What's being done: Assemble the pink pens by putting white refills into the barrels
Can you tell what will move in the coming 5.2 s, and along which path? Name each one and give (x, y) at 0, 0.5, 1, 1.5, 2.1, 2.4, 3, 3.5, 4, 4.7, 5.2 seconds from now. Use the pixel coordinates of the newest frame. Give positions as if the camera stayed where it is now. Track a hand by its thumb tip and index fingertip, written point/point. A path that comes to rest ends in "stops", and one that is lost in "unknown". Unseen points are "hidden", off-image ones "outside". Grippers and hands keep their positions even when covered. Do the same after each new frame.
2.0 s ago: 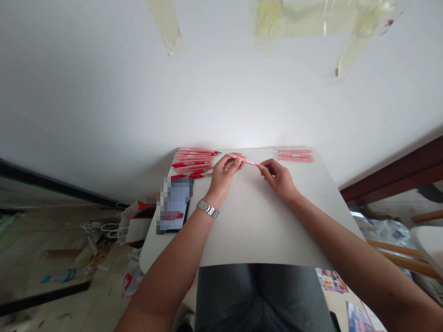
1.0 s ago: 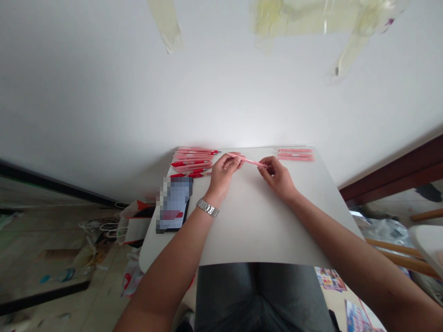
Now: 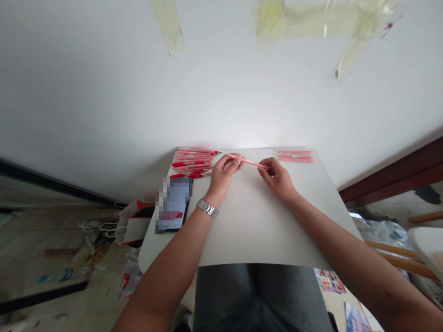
pink pen: (246, 160) (246, 161) (246, 161) (246, 161) (246, 161) (246, 163) (249, 161) (256, 162) (260, 172) stops
left hand: (240, 159)/(239, 160) (240, 159)/(240, 160) (242, 159)/(240, 160) (240, 158)/(239, 159) (233, 154)/(237, 153) (232, 154)/(237, 152) (236, 156)/(238, 151) (247, 165)/(244, 164) (258, 174)/(260, 176) (262, 182)/(263, 182) (262, 181)/(263, 181)
right hand: (259, 169)/(261, 167) (259, 169)/(261, 167) (259, 168)/(260, 169) (258, 169)/(260, 167) (257, 170)/(258, 167) (259, 169)/(258, 169) (261, 167)/(260, 166) (274, 157)/(272, 154) (272, 158)/(274, 156) (264, 165)/(267, 158) (264, 165)/(267, 155)

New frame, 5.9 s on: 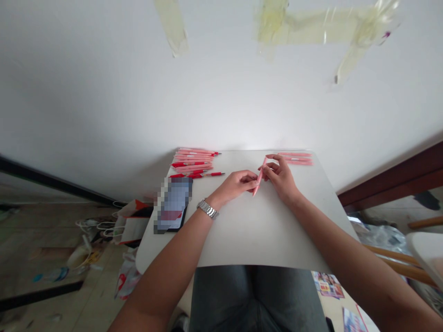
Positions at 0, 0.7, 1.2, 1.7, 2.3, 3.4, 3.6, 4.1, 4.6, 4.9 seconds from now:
pink pen: (260, 177) (260, 176) (260, 175) (273, 166) (292, 153) (291, 158) (290, 158) hidden hidden hidden
left hand: (262, 183)/(262, 183) (262, 183)/(262, 183) (261, 182)/(262, 182) (254, 172)/(253, 174) (249, 171)/(248, 174) stops
right hand: (264, 166)/(267, 159) (263, 166)/(267, 159) (264, 166)/(267, 156) (275, 160)/(277, 145) (290, 154)/(288, 152) (292, 155)/(288, 156) (292, 155)/(288, 155) (287, 155)/(285, 155) (261, 168)/(268, 173) (262, 168)/(268, 174)

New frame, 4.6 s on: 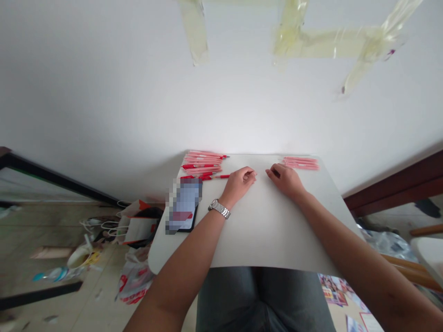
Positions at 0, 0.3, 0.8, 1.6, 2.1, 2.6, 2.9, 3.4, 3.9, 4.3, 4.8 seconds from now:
pink pen: hidden hidden hidden hidden hidden hidden hidden hidden (211, 148) (238, 155) (257, 168)
left hand: (256, 174)/(257, 177) (257, 174)/(257, 178) (259, 175)/(259, 177) (206, 153)/(211, 151) (207, 153)/(209, 156) (207, 153)/(208, 156) (207, 152)/(208, 155) (207, 153)/(207, 155) (212, 151)/(209, 152) (240, 159)/(237, 160) (260, 168)/(256, 166)

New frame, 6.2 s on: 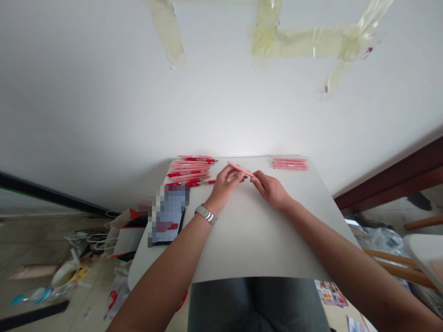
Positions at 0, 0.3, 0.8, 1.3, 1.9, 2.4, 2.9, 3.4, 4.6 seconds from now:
left hand: (244, 172)/(243, 171) (235, 167)/(239, 163) (240, 170)/(247, 170) stops

